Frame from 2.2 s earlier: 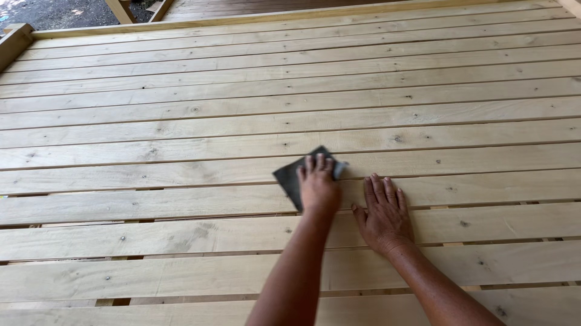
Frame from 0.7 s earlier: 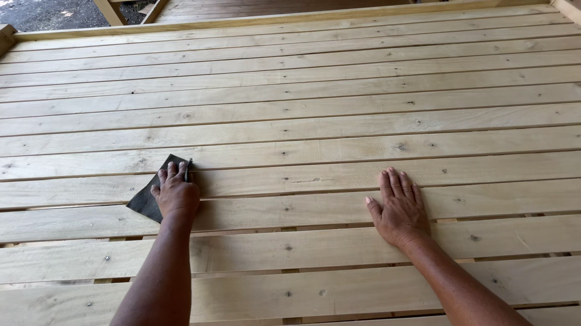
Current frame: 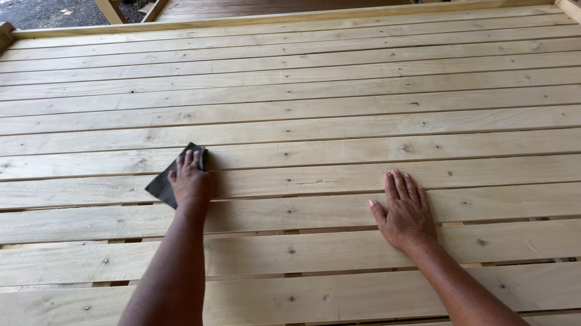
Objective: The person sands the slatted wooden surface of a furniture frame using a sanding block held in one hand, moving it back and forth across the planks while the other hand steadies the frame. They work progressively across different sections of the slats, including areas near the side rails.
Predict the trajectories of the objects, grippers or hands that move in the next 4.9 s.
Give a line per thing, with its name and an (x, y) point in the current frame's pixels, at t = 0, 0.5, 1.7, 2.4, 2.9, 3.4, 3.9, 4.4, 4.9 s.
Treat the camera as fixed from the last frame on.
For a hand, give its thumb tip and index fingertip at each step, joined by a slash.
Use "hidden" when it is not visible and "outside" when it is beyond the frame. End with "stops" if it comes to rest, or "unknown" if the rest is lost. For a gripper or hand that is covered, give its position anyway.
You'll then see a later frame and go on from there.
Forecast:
dark gray sandpaper sheet: (179, 176) (215, 167) (162, 188) (160, 176) (196, 161) (240, 159) (255, 170) (189, 180) (139, 189)
left hand: (208, 169)/(198, 146) (239, 167)/(236, 144) (187, 185)/(184, 159) (186, 170)/(180, 148) (221, 158)/(217, 139) (260, 160)/(263, 140) (271, 168)/(271, 148) (211, 176)/(207, 151) (166, 175)/(161, 156)

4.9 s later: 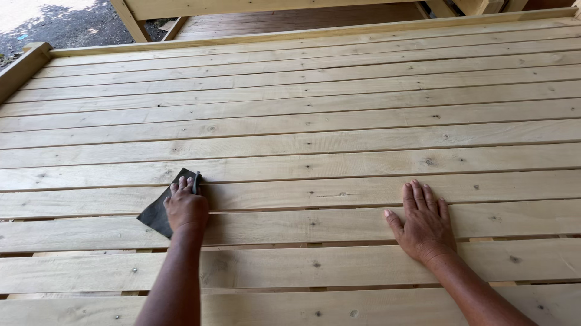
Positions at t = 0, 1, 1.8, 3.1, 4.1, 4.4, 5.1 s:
dark gray sandpaper sheet: (172, 203) (350, 165) (329, 176) (319, 180) (321, 179) (389, 162) (362, 172)
left hand: (196, 190)/(191, 172) (367, 166)/(368, 148) (359, 169)/(349, 150) (343, 171)/(336, 152) (344, 177)/(339, 157) (413, 160)/(406, 143) (385, 171)/(379, 149)
right hand: (389, 210)/(411, 181) (395, 210)/(405, 183) (534, 192)/(546, 165) (504, 191)/(520, 165) stops

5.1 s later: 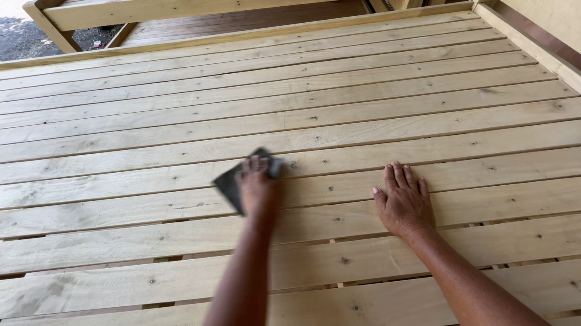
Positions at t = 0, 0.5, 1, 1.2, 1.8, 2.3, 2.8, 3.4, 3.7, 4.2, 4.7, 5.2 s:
dark gray sandpaper sheet: (246, 179) (224, 191) (298, 173) (315, 167) (349, 162) (313, 167) (318, 174) (294, 186) (323, 180) (425, 167) (354, 155) (345, 166)
left hand: (269, 176)/(265, 154) (251, 183)/(242, 164) (325, 170)/(319, 150) (337, 159)/(328, 142) (373, 157)/(360, 140) (337, 165)/(328, 144) (337, 172)/(335, 156) (321, 183)/(315, 164) (345, 180)/(344, 159) (443, 170)/(444, 148) (380, 157)/(370, 140) (372, 154)/(355, 140)
right hand: (377, 190)/(391, 164) (374, 193)/(381, 166) (455, 176)/(464, 150) (488, 175)/(499, 150) (479, 174)/(492, 149) (481, 175)/(495, 149) (486, 173)/(498, 148) (485, 172)/(497, 147) (486, 172)/(497, 147) (485, 173)/(497, 149) (484, 173)/(496, 148) (557, 165)/(571, 142)

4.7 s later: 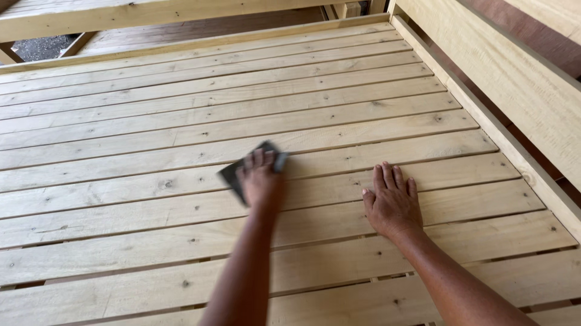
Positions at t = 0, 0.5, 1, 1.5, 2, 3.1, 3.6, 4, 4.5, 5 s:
dark gray sandpaper sheet: (252, 171) (238, 184) (319, 166) (432, 147) (397, 146) (445, 145) (448, 151) (355, 161) (416, 146) (444, 169)
left hand: (278, 173)/(271, 156) (265, 171)/(252, 157) (340, 160)/(340, 144) (460, 149)/(451, 129) (424, 144)/(418, 124) (484, 147)/(473, 129) (491, 148)/(479, 136) (385, 162)/(381, 139) (435, 151)/(441, 131) (469, 176)/(468, 158)
right hand: (367, 190)/(381, 164) (436, 181)/(453, 157) (471, 178)/(484, 153) (473, 178)/(483, 154) (480, 180)/(491, 152) (501, 186)/(508, 144) (479, 178)/(510, 143) (491, 187)/(492, 151) (494, 188)/(497, 149) (520, 162)/(520, 142)

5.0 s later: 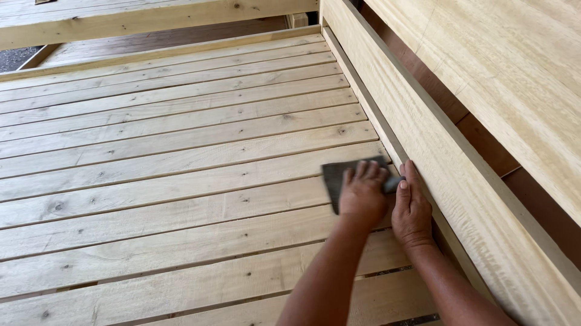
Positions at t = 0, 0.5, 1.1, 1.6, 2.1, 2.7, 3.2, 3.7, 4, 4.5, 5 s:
dark gray sandpaper sheet: (357, 184) (323, 194) (354, 195) (248, 203) (221, 210) (173, 223) (206, 223) (241, 212) (137, 230) (100, 236) (166, 217)
left hand: (377, 190)/(379, 173) (347, 205)/(347, 176) (373, 207)/(377, 181) (271, 201)/(270, 178) (244, 210)/(246, 185) (200, 218)/(197, 193) (226, 223)/(229, 198) (255, 213)/(262, 192) (168, 222)/(159, 197) (139, 229)/(131, 201) (182, 221)/(189, 196)
right hand: (405, 179)/(411, 159) (409, 183)/(409, 161) (416, 182)/(412, 163) (397, 183)/(393, 166) (389, 184)/(385, 169) (354, 206)/(368, 179) (315, 230)/(327, 199) (320, 227)/(330, 197) (313, 225)/(330, 196) (255, 241)/(270, 209) (253, 235)/(272, 204)

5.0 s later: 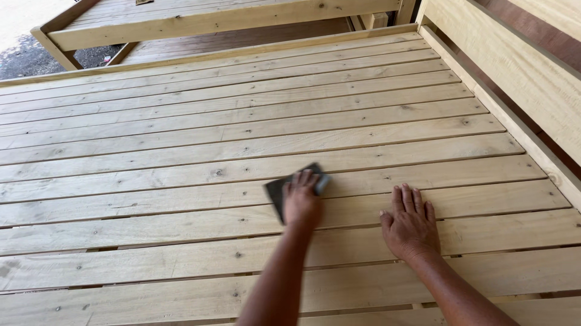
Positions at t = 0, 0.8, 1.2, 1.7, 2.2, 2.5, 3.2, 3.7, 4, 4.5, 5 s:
dark gray sandpaper sheet: (296, 191) (212, 211) (246, 193) (349, 188) (315, 204) (198, 217) (123, 239) (99, 237) (144, 231) (93, 234) (187, 208)
left hand: (312, 195)/(316, 174) (236, 203)/(230, 181) (263, 194)/(267, 174) (368, 194)/(371, 171) (331, 209)/(330, 185) (218, 215)/(216, 191) (149, 224)/(143, 205) (124, 235)/(121, 208) (166, 233)/(162, 208) (117, 225)/(110, 202) (203, 210)/(209, 189)
right hand: (384, 211)/(400, 185) (386, 211)/(401, 185) (386, 210)/(400, 185) (380, 211)/(396, 187) (372, 209)/(387, 185) (378, 214)/(400, 191) (302, 239)/(323, 211) stops

